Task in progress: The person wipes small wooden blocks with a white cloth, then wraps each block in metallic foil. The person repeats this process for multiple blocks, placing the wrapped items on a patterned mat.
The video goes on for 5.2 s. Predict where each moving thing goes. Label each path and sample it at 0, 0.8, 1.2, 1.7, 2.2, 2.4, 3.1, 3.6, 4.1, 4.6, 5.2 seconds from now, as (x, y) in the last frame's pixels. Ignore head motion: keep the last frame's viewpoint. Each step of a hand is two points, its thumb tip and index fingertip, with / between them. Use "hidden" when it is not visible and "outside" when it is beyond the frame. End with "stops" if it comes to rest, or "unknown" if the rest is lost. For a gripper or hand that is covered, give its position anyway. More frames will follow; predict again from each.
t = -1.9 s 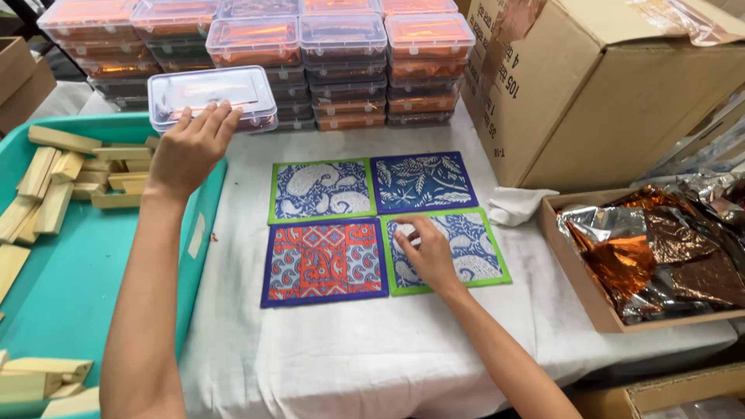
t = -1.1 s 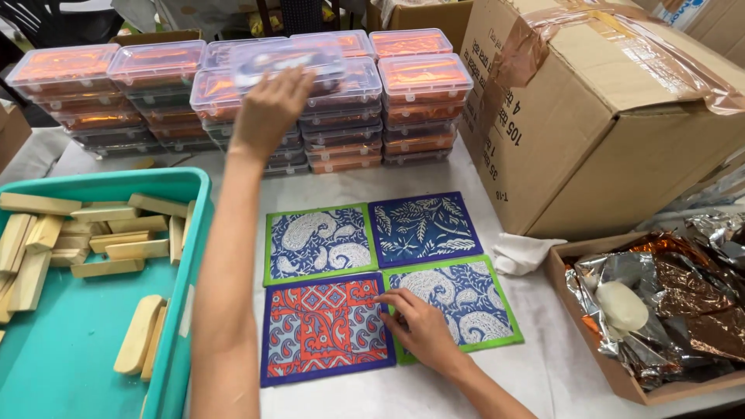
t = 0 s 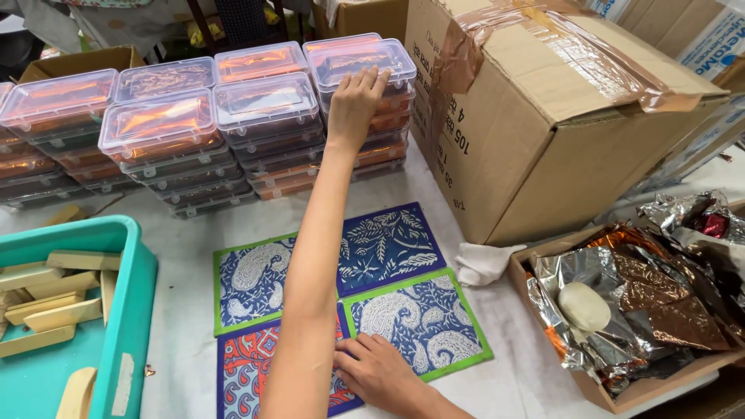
white cloth: (484, 263) (484, 263) (484, 263) (489, 251) (367, 321) (369, 325) (368, 339) (385, 340) (374, 331) (359, 330) (367, 322)
left hand: (371, 92)/(384, 70) (381, 274)/(377, 239) (357, 319)/(349, 294) (344, 320)/(342, 304) (371, 316)/(364, 304) (356, 316)/(362, 313) (336, 317)/(320, 303) (375, 333)/(358, 301) (357, 323)/(333, 295) (347, 309)/(325, 287) (61, 275)/(46, 267)
right hand: (340, 376)/(333, 358) (347, 382)/(340, 369) (385, 325)/(384, 310) (463, 258)/(490, 245) (388, 307)/(375, 307) (368, 327)/(371, 300) (372, 317)/(387, 281) (399, 299)/(399, 268) (377, 310)/(376, 290) (366, 359)/(351, 314) (375, 329)/(357, 305)

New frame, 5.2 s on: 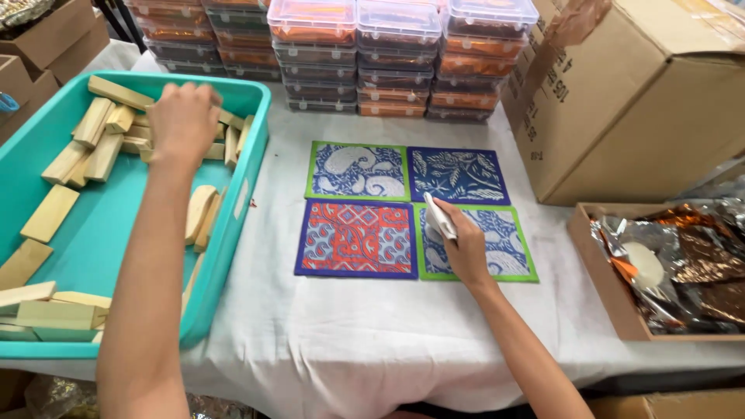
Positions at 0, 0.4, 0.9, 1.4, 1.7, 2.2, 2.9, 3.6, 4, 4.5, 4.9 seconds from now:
white cloth: (439, 218) (434, 217) (432, 220) (438, 216) (440, 214) (492, 200) (508, 197) (469, 207) (485, 210) (465, 174) (422, 203)
small wooden block: (173, 166) (173, 166) (176, 150) (178, 115) (245, 56) (456, 221) (448, 234) (443, 206) (422, 193) (415, 193) (440, 177)
small wooden block: (212, 151) (212, 151) (212, 151) (180, 137) (251, 80) (455, 204) (446, 216) (438, 223) (433, 227) stops
left hand: (219, 110)/(213, 100) (189, 151)/(208, 129) (169, 150)/(175, 145) (181, 159)/(157, 124) (261, 111)/(220, 70) (441, 225)/(439, 198) (438, 231)/(428, 212) (440, 205)/(432, 199) (423, 192)/(414, 188) (411, 188)/(411, 190) (413, 202)/(420, 195)
right hand: (442, 228)/(437, 198) (436, 227)/(430, 199) (431, 228)/(428, 202) (436, 218)/(438, 202) (441, 216)/(445, 204) (502, 191)/(501, 184) (535, 191)/(530, 180) (492, 191)/(475, 182) (507, 192)/(506, 185) (484, 151)/(487, 133) (443, 191)/(452, 171)

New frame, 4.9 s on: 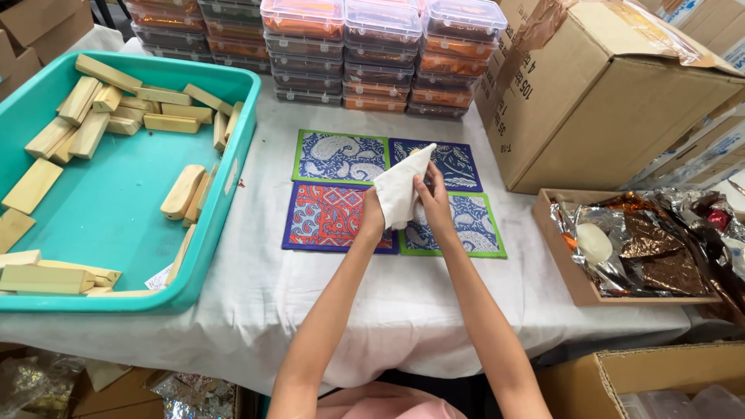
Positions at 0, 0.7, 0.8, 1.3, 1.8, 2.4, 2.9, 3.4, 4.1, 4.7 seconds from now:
white cloth: (400, 186) (441, 190) (434, 195) (431, 199) (461, 195) (439, 189) (431, 200) (454, 187) (436, 180) (417, 193)
small wooden block: (417, 155) (438, 166) (441, 168) (433, 164) (449, 209) (439, 180) (418, 177) (443, 215) (440, 193) (421, 163)
left hand: (392, 187)/(398, 181) (432, 217)/(423, 189) (425, 211)/(416, 179) (418, 192)/(399, 154) (446, 215)/(448, 204) (439, 223)/(418, 164) (425, 199)/(412, 160) (441, 229)/(428, 174) (439, 226)/(414, 162) (415, 200)/(391, 156)
right hand: (419, 174)/(428, 158) (465, 172)/(446, 168) (457, 172)/(439, 168) (452, 171)/(438, 171) (483, 179)/(468, 180) (453, 177)/(437, 172) (441, 174)/(428, 179) (474, 175)/(461, 173) (451, 180)/(439, 173) (430, 181)/(423, 172)

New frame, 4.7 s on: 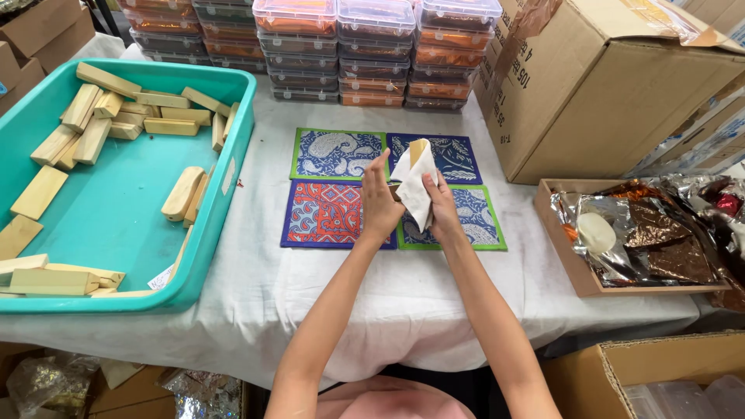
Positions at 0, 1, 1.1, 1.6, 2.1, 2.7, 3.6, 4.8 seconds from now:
white cloth: (416, 186) (456, 163) (442, 165) (427, 184) (452, 178) (439, 178) (416, 187) (414, 183)
small wooden block: (418, 155) (460, 189) (450, 185) (423, 163) (440, 195) (430, 192) (407, 159) (409, 157)
left hand: (413, 193)/(386, 149) (444, 214)/(424, 166) (439, 210)/(411, 159) (416, 181)/(398, 154) (425, 193)/(421, 170) (433, 208)/(406, 154) (413, 201)/(388, 151) (411, 198)/(393, 154)
right hand: (427, 173)/(421, 164) (482, 171)/(452, 169) (467, 170)/(440, 166) (437, 171)/(425, 168) (467, 167)/(454, 169) (454, 170)/(432, 170) (422, 175)/(414, 168) (425, 174)/(418, 167)

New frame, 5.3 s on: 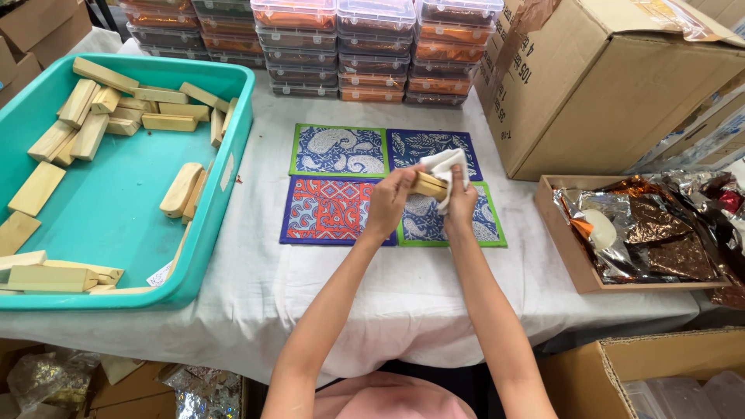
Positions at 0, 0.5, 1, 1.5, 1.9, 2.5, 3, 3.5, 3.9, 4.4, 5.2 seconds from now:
white cloth: (447, 170) (446, 165) (450, 170) (422, 180) (438, 166) (426, 173) (432, 180) (444, 161) (418, 180) (456, 164) (421, 174)
small wooden block: (428, 185) (448, 180) (462, 143) (403, 176) (394, 193) (394, 193) (394, 193) (394, 193) (394, 193) (394, 193) (401, 201)
small wooden block: (408, 185) (408, 185) (411, 185) (389, 153) (416, 177) (429, 151) (414, 162) (444, 184) (403, 150) (445, 195) (414, 150)
left hand: (414, 174)/(422, 168) (441, 208)/(414, 154) (403, 197)/(399, 176) (384, 163)/(375, 152) (424, 188)/(418, 172) (421, 186)/(404, 152) (410, 168)/(403, 150) (440, 210)/(424, 159) (412, 193)/(387, 144) (431, 195)/(432, 179) (420, 188)/(404, 152)
right hand: (455, 166)/(445, 170) (458, 169)/(443, 164) (460, 162)/(455, 159) (429, 170)/(430, 165) (460, 162)/(444, 156) (440, 165)/(429, 156) (441, 166)/(431, 163) (461, 165)/(444, 162) (425, 169)/(418, 165) (468, 163)/(460, 161) (430, 169)/(417, 166)

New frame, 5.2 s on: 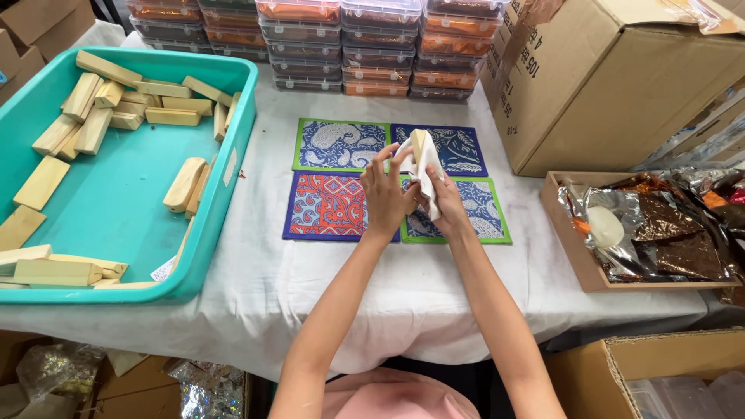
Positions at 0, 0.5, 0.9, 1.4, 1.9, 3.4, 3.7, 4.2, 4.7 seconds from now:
white cloth: (424, 171) (434, 172) (435, 173) (434, 173) (429, 176) (439, 167) (423, 171) (445, 177) (450, 162)
small wooden block: (403, 198) (406, 201) (411, 185) (419, 167) (427, 150) (439, 175) (422, 158) (429, 164) (448, 190)
small wooden block: (417, 147) (418, 166) (417, 172) (416, 180) (414, 189) stops
left hand: (423, 185)/(407, 149) (430, 211)/(387, 155) (420, 203)/(400, 147) (424, 208)/(430, 158) (428, 193)/(413, 149) (439, 212)/(411, 148) (425, 195)/(398, 143) (416, 171)/(413, 155) (446, 219)/(421, 152)
right hand: (433, 166)/(420, 163) (441, 167)/(441, 168) (454, 161)/(436, 166) (441, 165)/(443, 149) (438, 167)/(441, 148) (453, 167)/(443, 155) (437, 169)/(429, 155) (455, 162)/(447, 156) (464, 166)/(452, 157)

